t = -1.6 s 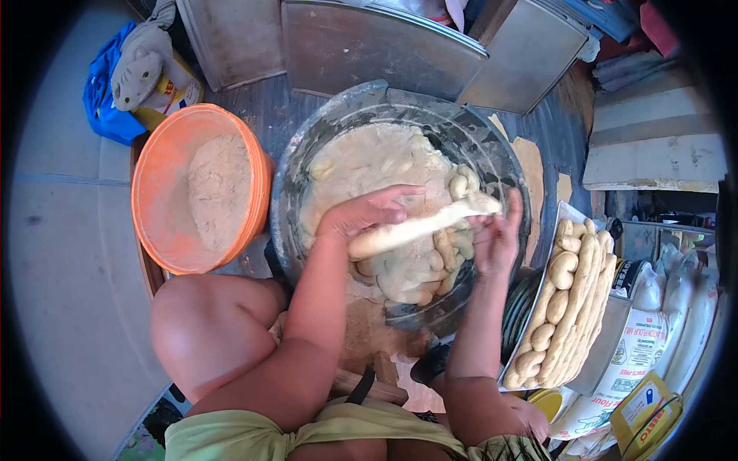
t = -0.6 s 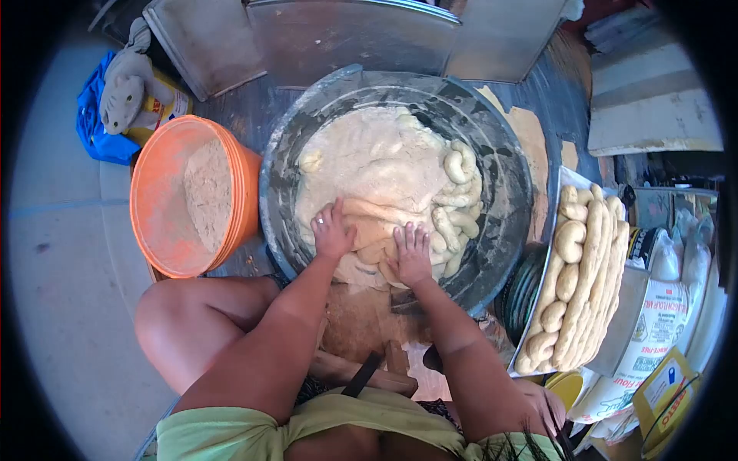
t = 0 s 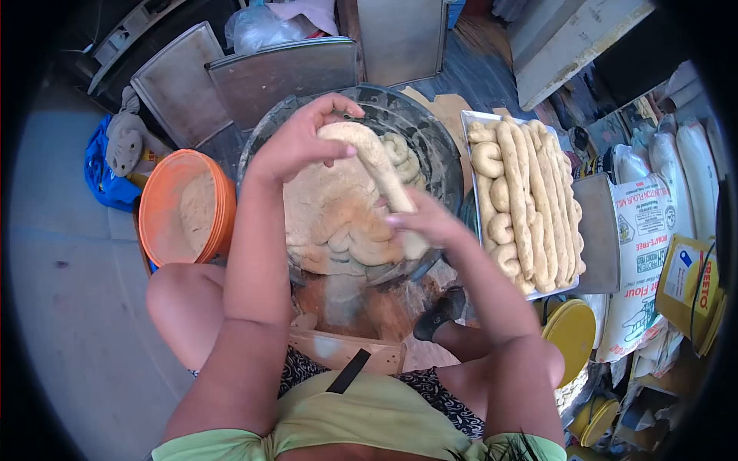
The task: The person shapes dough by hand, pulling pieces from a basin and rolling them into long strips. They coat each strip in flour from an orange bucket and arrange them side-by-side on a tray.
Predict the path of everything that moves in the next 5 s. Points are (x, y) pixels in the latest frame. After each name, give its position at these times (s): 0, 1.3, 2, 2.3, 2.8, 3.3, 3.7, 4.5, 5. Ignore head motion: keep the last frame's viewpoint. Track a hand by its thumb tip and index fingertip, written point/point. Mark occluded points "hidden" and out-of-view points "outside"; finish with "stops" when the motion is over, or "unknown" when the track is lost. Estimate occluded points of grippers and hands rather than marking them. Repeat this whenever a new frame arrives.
thick dough strip: (383, 175) (564, 204) (568, 193) stops
long dough strip: (394, 150) (394, 150) (394, 150) (394, 150) (394, 150) (393, 146) (348, 143) (334, 161) (345, 190)
short dough piece: hidden hidden hidden (392, 201) (349, 193) (369, 196) (369, 196) (369, 196) hidden
left hand: (355, 152)/(359, 122) (580, 176)/(582, 156) (346, 260)/(346, 260) (329, 226)/(331, 229) (311, 187)/(305, 180) (342, 180)/(327, 164) (331, 164)/(321, 155) (319, 156)/(310, 142) (273, 147)/(263, 137)
right hand: (386, 220)/(379, 199) (565, 198)/(576, 178) (382, 233)/(388, 223) (389, 212)/(398, 202) (351, 183)/(354, 171) (389, 150)/(404, 137) (351, 142)/(353, 136) (349, 152)/(355, 139) (356, 214)/(364, 192)

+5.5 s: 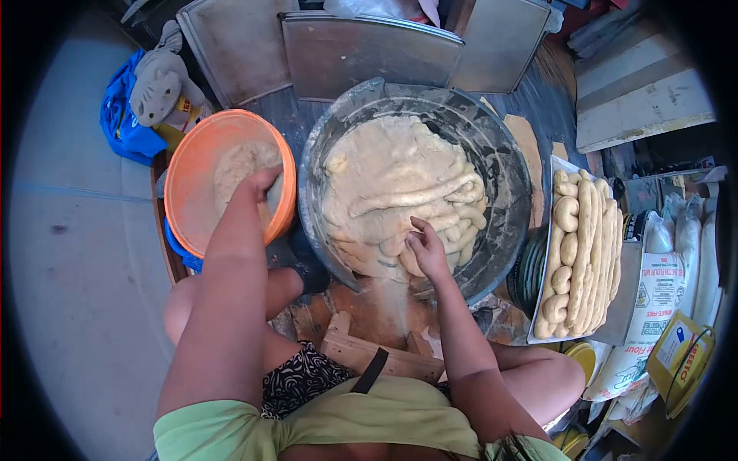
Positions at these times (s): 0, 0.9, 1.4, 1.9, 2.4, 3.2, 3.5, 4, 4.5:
long dough strip: (413, 197) (439, 197) (439, 221) (443, 230) (396, 157) (386, 166) (399, 172) (383, 179) (451, 193)
left hand: (287, 165)/(291, 174) (456, 162)/(440, 161) (437, 191)/(428, 195) (436, 229)/(442, 209) (373, 134)/(372, 117) (402, 213)/(416, 186) (431, 214)/(432, 186) (421, 185)/(415, 168) (492, 211)/(484, 215)
right hand: (407, 235)/(413, 217) (467, 156)/(438, 153) (491, 215)/(486, 221) (499, 167)/(497, 164) (459, 228)/(466, 218) (424, 228)/(434, 209) (458, 217)/(454, 203) (462, 192)/(460, 188) (498, 139)/(470, 145)

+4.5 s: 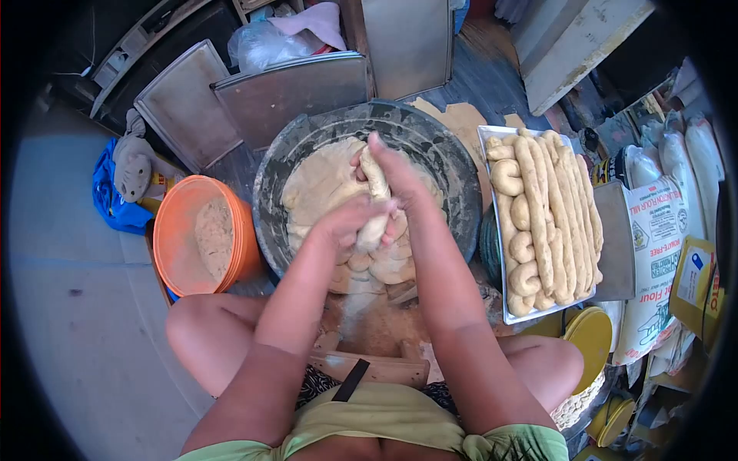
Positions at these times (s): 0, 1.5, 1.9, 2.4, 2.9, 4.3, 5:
long dough strip: (376, 196) (528, 290) (519, 276) (578, 287) (558, 257) stops
long dough strip: hidden hidden hidden hidden hidden (287, 228) (352, 232)
left hand: (391, 199)/(394, 206) (520, 333)/(521, 294) (507, 312)/(500, 294) (627, 263)/(629, 206) (542, 266)/(545, 245) (195, 198)/(211, 171) (310, 236)/(305, 222)
right hand: (378, 132)/(361, 147) (601, 266)/(600, 259) (599, 255)/(602, 249) (614, 235)/(613, 203) (597, 251)/(602, 249) (370, 202)/(366, 198) (386, 226)/(395, 205)

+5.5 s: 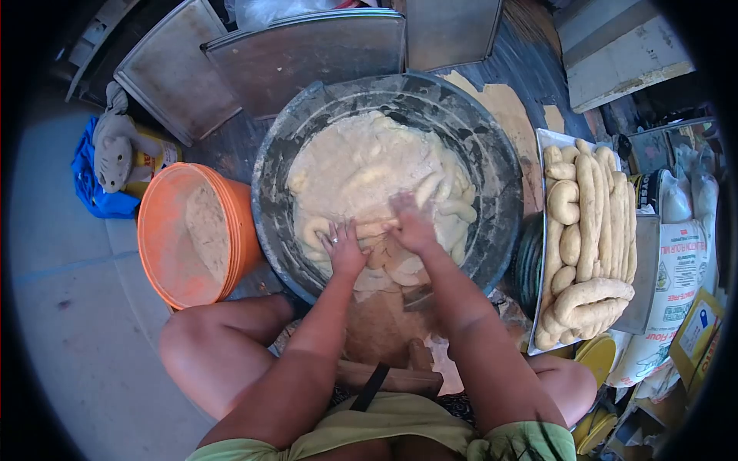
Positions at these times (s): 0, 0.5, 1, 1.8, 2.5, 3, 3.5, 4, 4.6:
long dough strip: (371, 228) (355, 233) (619, 313) (609, 320) (614, 265) (600, 269) stops
curled dough piece: hidden hidden hidden hidden hidden hidden hidden (449, 213) (431, 239)
left hand: (369, 247)/(351, 217) (336, 224)/(340, 214) (441, 337)/(457, 302) (626, 264)/(653, 269) (590, 266)/(590, 243) (525, 264)/(519, 243) (367, 234)/(367, 232) (381, 213)/(381, 210) (416, 234)/(412, 228)
right hand: (382, 227)/(397, 191) (365, 244)/(364, 228) (682, 323)/(684, 269) (649, 280)/(655, 245) (642, 245)/(645, 236) (623, 256)/(626, 227) (465, 189)/(467, 170) (456, 211)/(457, 209) (431, 210)/(451, 195)

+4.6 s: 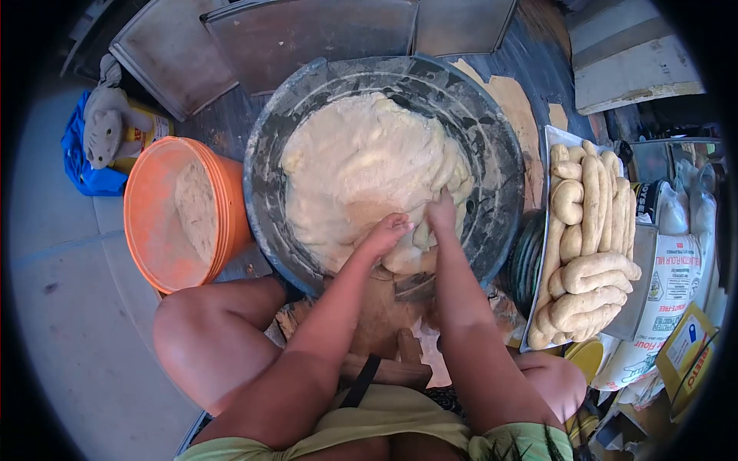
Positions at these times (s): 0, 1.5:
curled dough piece: (427, 228) (402, 187)
left hand: (413, 222)/(408, 215) (391, 194)/(393, 181)
right hand: (429, 198)/(450, 184) (460, 162)/(458, 165)

